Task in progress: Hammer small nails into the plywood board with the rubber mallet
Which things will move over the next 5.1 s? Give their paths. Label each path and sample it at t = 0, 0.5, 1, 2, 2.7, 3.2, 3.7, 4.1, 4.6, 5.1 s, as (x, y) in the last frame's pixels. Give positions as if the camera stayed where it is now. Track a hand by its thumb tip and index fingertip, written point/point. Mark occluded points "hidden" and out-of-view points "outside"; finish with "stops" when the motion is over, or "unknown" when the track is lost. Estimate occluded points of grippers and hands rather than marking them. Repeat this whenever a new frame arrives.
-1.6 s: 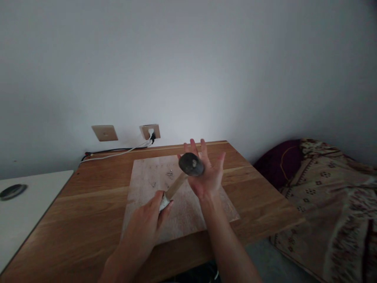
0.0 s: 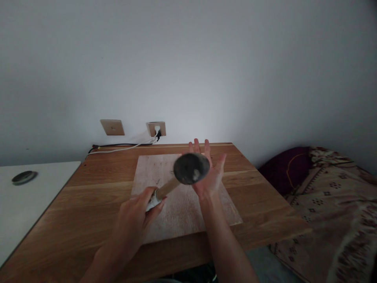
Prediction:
rubber mallet with wooden handle: (176, 181) (181, 179) (164, 171) (184, 182) (163, 172) (172, 187) (174, 190) (171, 192) (170, 194) (176, 186)
left hand: (158, 198)/(157, 197) (157, 196)/(157, 195) (156, 192)/(154, 196) (159, 200)/(158, 203) (149, 195)/(147, 198) (157, 203)/(156, 205) (160, 205)/(159, 207) (160, 208)/(159, 210) (160, 209)/(157, 213) (170, 210)/(160, 216)
right hand: (225, 148)/(208, 137) (224, 152)/(208, 137) (225, 153)/(209, 139) (228, 153)/(212, 137) (235, 156)/(219, 141) (235, 155)/(217, 140) (228, 158)/(211, 145) (228, 157)/(209, 143) (225, 157)/(205, 142) (220, 157)/(201, 143)

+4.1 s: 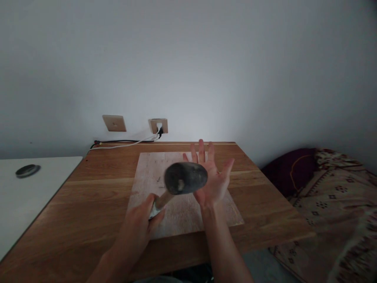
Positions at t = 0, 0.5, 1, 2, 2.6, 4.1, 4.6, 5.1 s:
rubber mallet with wooden handle: (173, 191) (172, 192) (178, 185) (173, 174) (161, 197) hidden (202, 189) (201, 189)
left hand: (161, 206)/(160, 208) (161, 207)/(157, 211) (171, 208)/(161, 215) (110, 163)/(130, 158) (74, 152)/(126, 132) (154, 181)/(161, 180) (155, 170)/(160, 166) (155, 162)/(157, 162)
right hand: (232, 157)/(213, 142) (229, 157)/(209, 141) (224, 157)/(205, 142) (171, 180)/(165, 183) (158, 214)/(154, 195) unknown

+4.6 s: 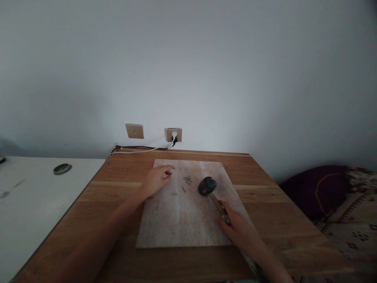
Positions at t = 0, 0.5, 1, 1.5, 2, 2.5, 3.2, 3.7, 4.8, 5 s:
rubber mallet with wooden handle: (214, 200) (214, 199) (185, 172) (180, 171) (204, 170) (204, 171) (199, 170) (188, 168) (202, 168) (201, 168)
left hand: (169, 176)/(173, 173) (169, 168)/(170, 168) (169, 168)/(171, 163) (167, 169)/(171, 161) (185, 182)/(188, 185) (177, 165)/(180, 164) (174, 168)/(176, 167) (174, 168)/(178, 160) (182, 171)/(187, 170) (178, 165)/(182, 164)
right hand: (219, 215)/(216, 202) (218, 213)/(215, 205) (185, 183)/(183, 178) (182, 180)/(180, 176) (200, 174)/(203, 179) (199, 175)/(202, 179) (196, 178)/(197, 181) (188, 177)/(185, 175) (198, 173)/(199, 176) (197, 173)/(198, 177)

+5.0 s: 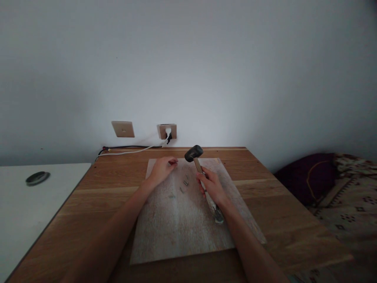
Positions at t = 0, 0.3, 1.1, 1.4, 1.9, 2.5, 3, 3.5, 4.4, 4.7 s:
rubber mallet with wooden handle: (199, 167) (198, 168) (191, 170) (189, 171) (205, 165) (202, 166) (201, 166) (199, 166) (195, 167) (193, 168)
left hand: (175, 165)/(178, 163) (175, 167)/(180, 167) (175, 168)/(179, 160) (174, 170)/(178, 159) (187, 177)/(187, 177) (183, 173)/(186, 173) (181, 165)/(184, 165) (180, 166)/(183, 166) (181, 167)/(182, 157) (174, 169)/(173, 168)
right hand: (196, 173)/(197, 176) (195, 174)/(197, 177) (191, 180)/(187, 178) (191, 182)/(187, 180) (202, 172)/(201, 173) (199, 173)/(200, 176) (198, 173)/(199, 176) (197, 174)/(197, 176) (196, 178)/(192, 175) (196, 179)/(191, 178)

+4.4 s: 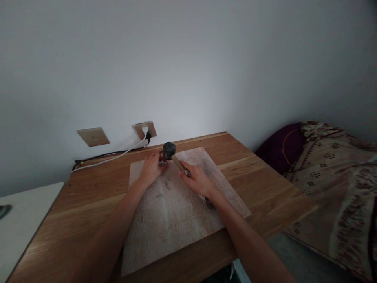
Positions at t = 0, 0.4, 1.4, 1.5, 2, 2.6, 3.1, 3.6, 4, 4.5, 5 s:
rubber mallet with wooden handle: (177, 162) (176, 164) (188, 156) (188, 156) (187, 161) (186, 161) (185, 165) (184, 165) (184, 165) (197, 157) (193, 159)
left hand: (166, 165)/(165, 154) (158, 168)/(157, 168) (173, 161)/(176, 161) (172, 161)/(175, 161) (173, 162)/(175, 162) (171, 163)/(172, 154) (170, 164)/(172, 152) (166, 163)/(169, 155) (163, 184)/(166, 184) (177, 159)/(180, 159) (177, 160)/(179, 158)
right hand: (180, 173)/(176, 170) (180, 174)/(176, 174) (185, 164)/(185, 165) (185, 164)/(185, 165) (185, 165)/(187, 171) (187, 169)/(186, 173) (187, 173)/(183, 174) (187, 173)/(183, 175) (186, 173)/(183, 175) (195, 162)/(193, 166) (194, 166)/(193, 171)

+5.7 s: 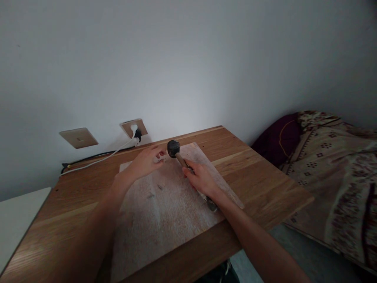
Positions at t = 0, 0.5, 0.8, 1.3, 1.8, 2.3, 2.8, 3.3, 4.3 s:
rubber mallet with wooden handle: (181, 160) (187, 155) (189, 154) (192, 153) (192, 153) (189, 156) (191, 156) (202, 153) (200, 155)
small metal nail: (151, 196) (151, 196) (151, 196) hidden hidden hidden hidden (188, 151) (188, 154)
small metal nail: (160, 187) (171, 170) (176, 161) (179, 154) (179, 155) (180, 156) (180, 157) hidden hidden
left hand: (162, 162)/(166, 157) (160, 188)/(166, 191) (174, 164)/(178, 163) (178, 156)/(181, 155) (178, 157)/(178, 146) (177, 158)/(177, 145) (146, 199)/(158, 196) (185, 154)/(189, 154) (186, 156)/(185, 142)
right hand: (184, 169)/(180, 172) (188, 162)/(187, 167) (189, 161)/(188, 165) (192, 158)/(191, 163) (192, 161)/(191, 165) (191, 164)/(190, 169) (192, 162)/(190, 165) (201, 158)/(200, 162) (203, 162)/(202, 167)

